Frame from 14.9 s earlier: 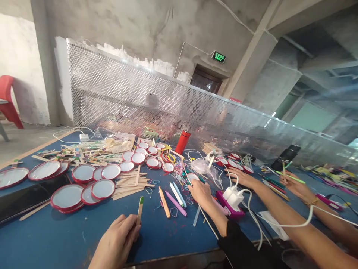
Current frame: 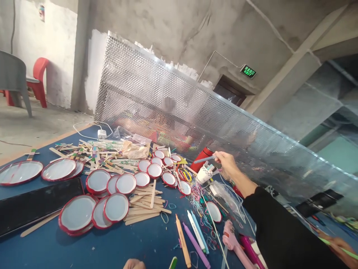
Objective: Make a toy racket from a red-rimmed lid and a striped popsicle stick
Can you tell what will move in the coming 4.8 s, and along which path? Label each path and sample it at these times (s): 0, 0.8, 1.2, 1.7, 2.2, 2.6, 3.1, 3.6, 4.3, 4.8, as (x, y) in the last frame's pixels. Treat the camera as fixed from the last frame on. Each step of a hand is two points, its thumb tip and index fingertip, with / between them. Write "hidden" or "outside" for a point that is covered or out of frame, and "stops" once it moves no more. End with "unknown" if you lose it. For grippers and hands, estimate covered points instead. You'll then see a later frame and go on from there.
green-tipped popsicle stick: hidden hidden hidden (135, 251) (133, 245) (139, 251) (137, 252) (143, 247) (146, 239) (148, 247)
gray-blue marker: (205, 159) (185, 189) (156, 232) (157, 233) (150, 236) (152, 243) (152, 241) (156, 238) (188, 207) (201, 194)

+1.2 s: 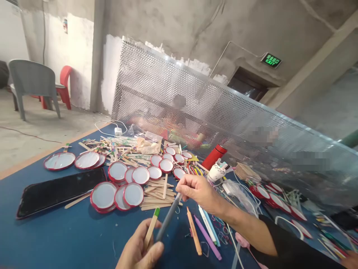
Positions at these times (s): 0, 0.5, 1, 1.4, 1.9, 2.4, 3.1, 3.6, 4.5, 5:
green-tipped popsicle stick: hidden (151, 230) (148, 224) (154, 230) (152, 230) (157, 228) (160, 222) (161, 229) (164, 245) (165, 246)
gray-blue marker: (169, 216) (169, 217) (163, 218) (165, 225) (165, 223) (169, 221) (198, 199) (212, 189) outside outside
right hand: (173, 187)/(179, 192) (171, 186)/(173, 199) (161, 189)/(170, 193) (189, 169)/(192, 176) (188, 176)/(191, 182) (164, 229)/(164, 229) unknown

